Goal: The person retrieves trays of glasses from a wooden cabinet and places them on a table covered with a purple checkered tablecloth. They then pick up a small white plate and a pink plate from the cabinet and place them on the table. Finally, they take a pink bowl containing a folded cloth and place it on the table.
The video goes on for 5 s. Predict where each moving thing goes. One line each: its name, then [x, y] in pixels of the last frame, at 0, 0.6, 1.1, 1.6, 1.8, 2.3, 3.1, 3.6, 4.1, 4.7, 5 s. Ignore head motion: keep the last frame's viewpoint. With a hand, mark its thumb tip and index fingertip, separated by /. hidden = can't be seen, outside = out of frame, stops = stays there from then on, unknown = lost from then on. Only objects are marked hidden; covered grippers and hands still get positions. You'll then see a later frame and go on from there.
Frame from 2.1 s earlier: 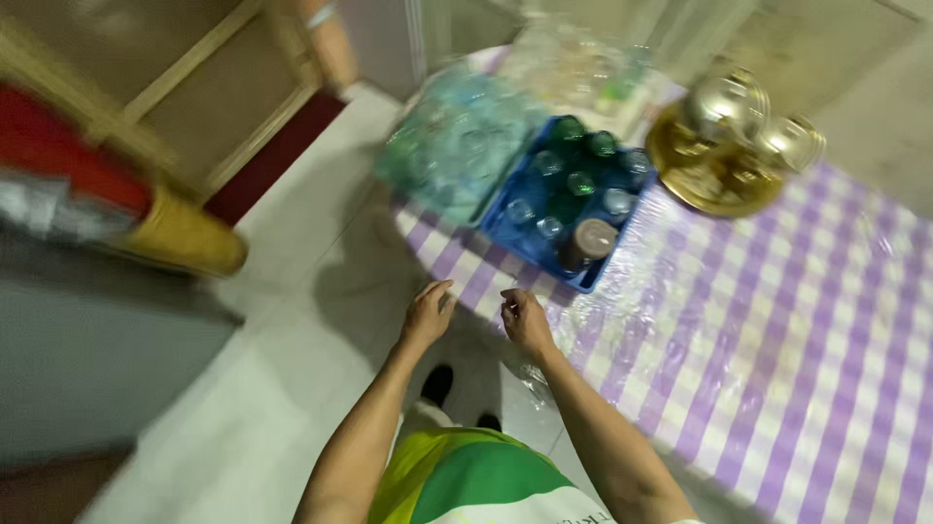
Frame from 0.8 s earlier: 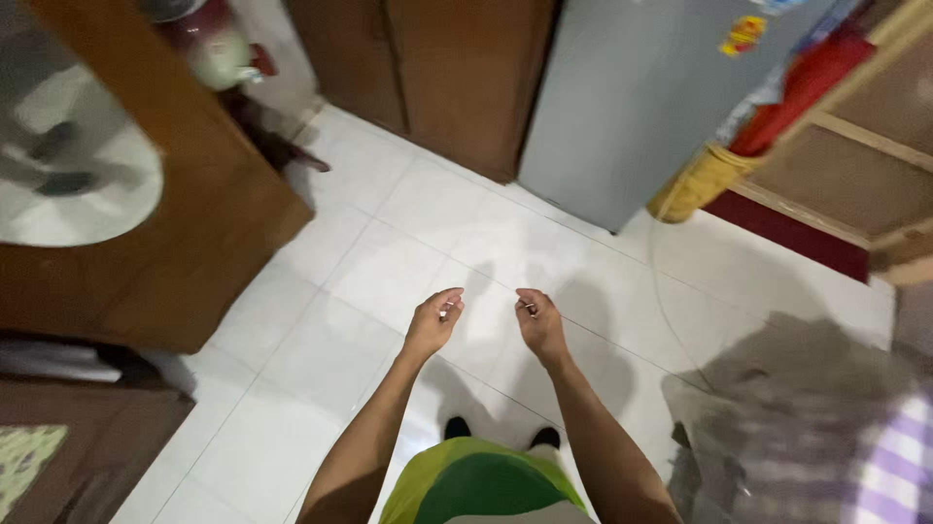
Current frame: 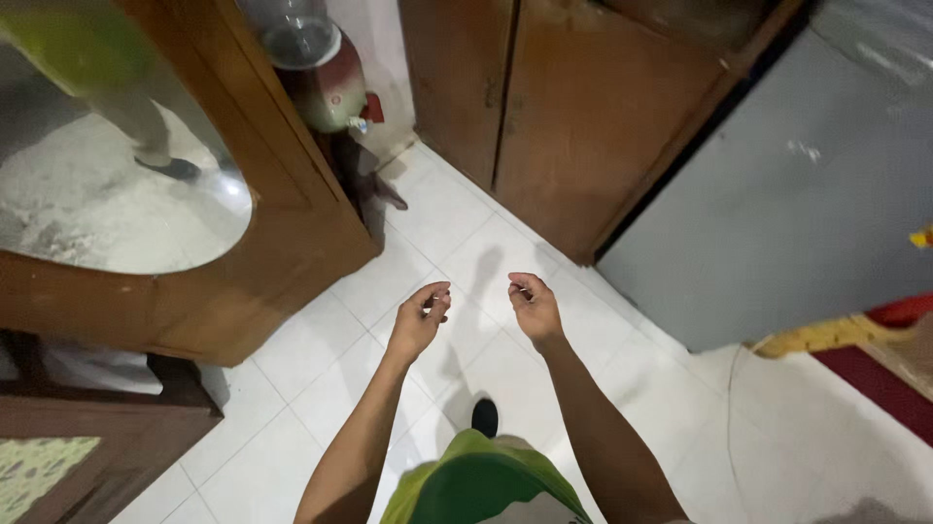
left hand: [447, 298]/[448, 286] [431, 184]/[437, 180] [427, 110]/[434, 109] [435, 87]/[442, 84] [438, 77]/[445, 74] [447, 49]/[452, 50] outside outside outside outside outside
right hand: [511, 289]/[509, 278] [487, 178]/[487, 172] [481, 108]/[484, 104] [485, 66]/[489, 59] [488, 49]/[491, 44] [488, 17]/[489, 16] outside outside outside outside outside

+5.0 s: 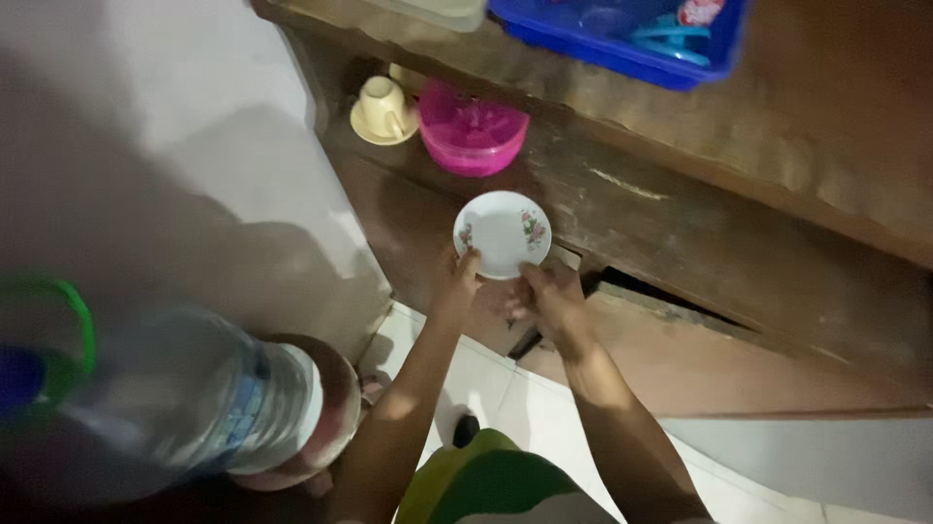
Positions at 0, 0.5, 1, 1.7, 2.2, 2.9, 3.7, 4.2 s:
white floral saucer: [501, 234] [437, 293] [424, 322] [416, 310] [416, 304] [430, 288] [567, 510] outside
small patterned cup: hidden hidden hidden hidden hidden [525, 215] [577, 496] outside
left hand: [477, 250]/[473, 236] [417, 304]/[429, 294] [409, 333]/[415, 322] [408, 329]/[418, 319] [409, 324]/[418, 309] [415, 297]/[424, 284] [536, 473]/[550, 448] outside
right hand: [529, 266]/[520, 273] [503, 178]/[506, 171] [518, 170]/[525, 161] [523, 175]/[532, 162] [528, 177]/[539, 161] [498, 236]/[529, 206] [545, 503]/[600, 469] outside

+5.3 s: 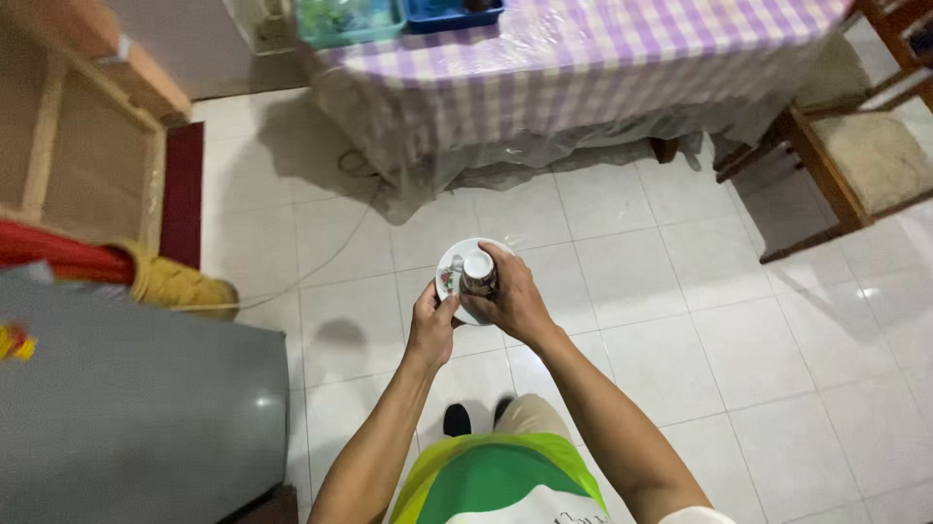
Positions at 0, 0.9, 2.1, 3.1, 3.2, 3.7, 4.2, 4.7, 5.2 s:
white floral saucer: [477, 281] [594, 61] outside outside outside outside outside outside outside
small patterned cup: [478, 272] [611, 29] outside outside outside outside outside outside outside
left hand: [457, 292]/[461, 275] [553, 120]/[553, 108] [556, 31]/[551, 21] [508, 30]/[498, 28] [509, 31]/[501, 26] [503, 33]/[496, 33] [502, 27]/[493, 30] [507, 33]/[493, 26] [510, 26]/[495, 23]
right hand: [465, 299]/[483, 243] [569, 107]/[586, 56] [575, 9]/outside outside outside outside outside outside outside

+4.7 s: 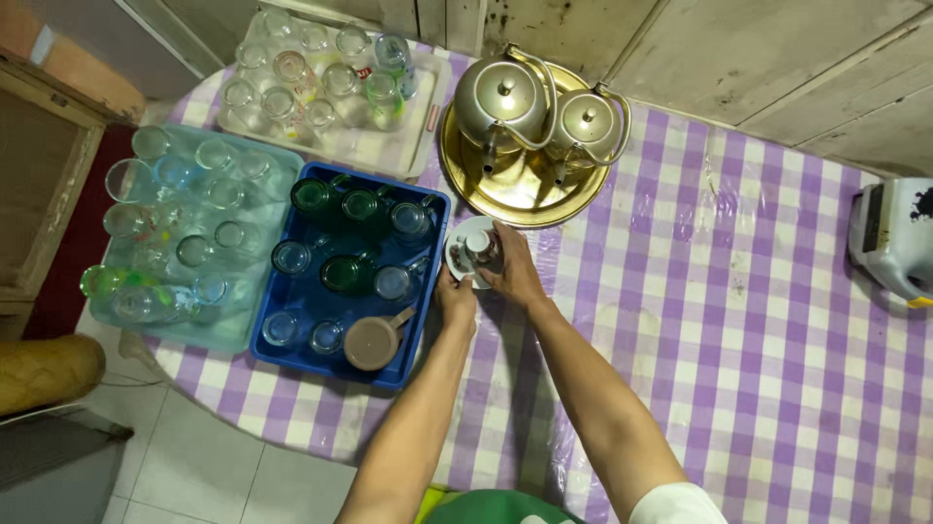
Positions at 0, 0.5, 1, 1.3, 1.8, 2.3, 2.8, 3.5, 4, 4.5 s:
left hand: [471, 279]/[459, 258] [468, 288]/[454, 269] [429, 367]/[425, 353] [329, 502]/[327, 480] outside outside outside outside outside outside
right hand: [479, 272]/[497, 220] [502, 282]/[514, 251] [451, 354]/[447, 334] [346, 468]/[332, 455] outside outside outside outside outside outside

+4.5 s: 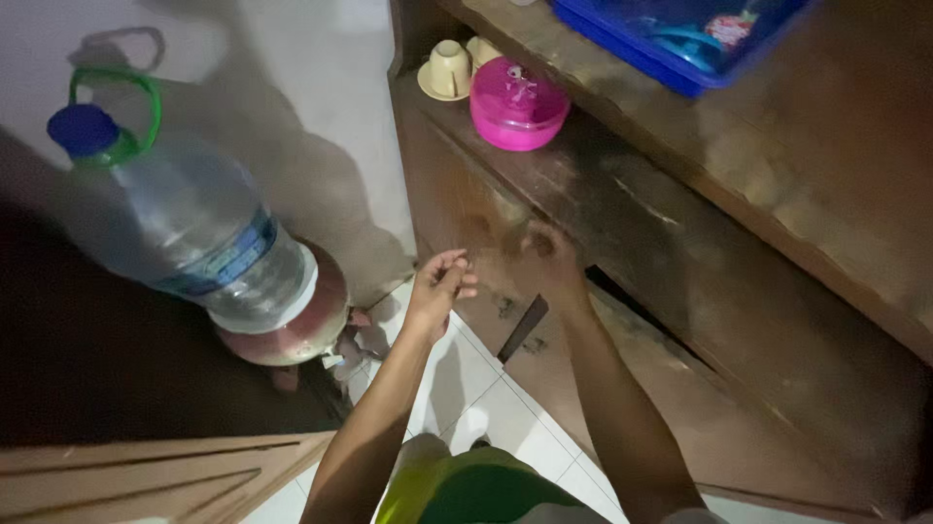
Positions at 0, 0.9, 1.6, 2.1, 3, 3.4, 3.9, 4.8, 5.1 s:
round pink lidded container: [519, 103] [482, 31] [427, 15] [452, 26] outside outside outside hidden hidden
left hand: [462, 262]/[465, 254] [478, 81]/[450, 77] [417, 129]/[402, 123] [426, 165]/[421, 148] [667, 459]/[674, 404] outside outside outside outside
right hand: [523, 237]/[530, 227] [536, 93]/[542, 96] [488, 140]/[505, 143] [521, 194]/[524, 187] outside outside outside outside unknown

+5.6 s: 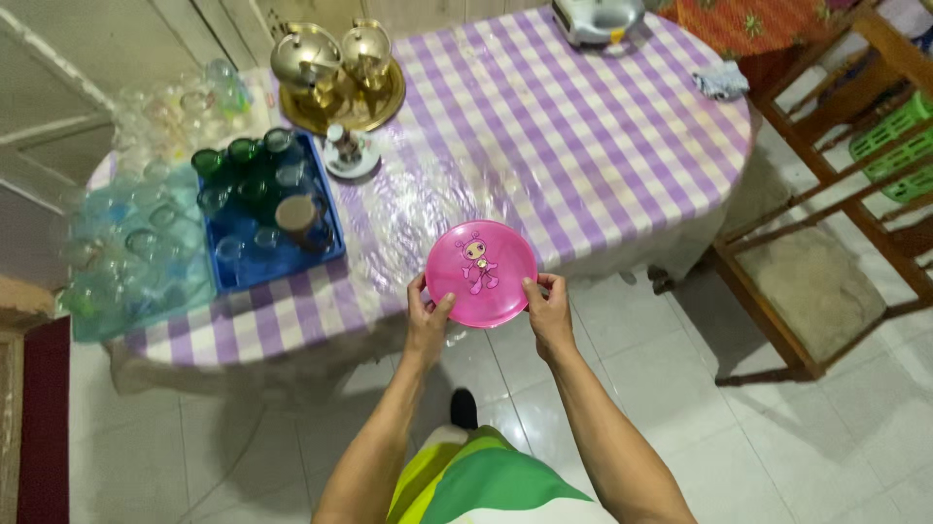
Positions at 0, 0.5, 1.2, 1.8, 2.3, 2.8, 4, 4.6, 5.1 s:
round pink lidded container: [481, 274] [493, 186] [480, 113] [466, 78] [462, 68] [463, 61] [458, 60] hidden hidden
left hand: [451, 296]/[429, 272] [467, 226]/[443, 210] [459, 164]/[436, 155] [452, 126]/[433, 117] [448, 116]/[426, 115] [448, 114]/[423, 112] [371, 316]/[348, 320] outside outside
right hand: [526, 279]/[533, 275] [525, 203]/[532, 203] [501, 139]/[509, 138] [487, 114]/[494, 110] [482, 111]/[490, 106] [484, 110]/[491, 102] [383, 267]/[362, 251] outside outside

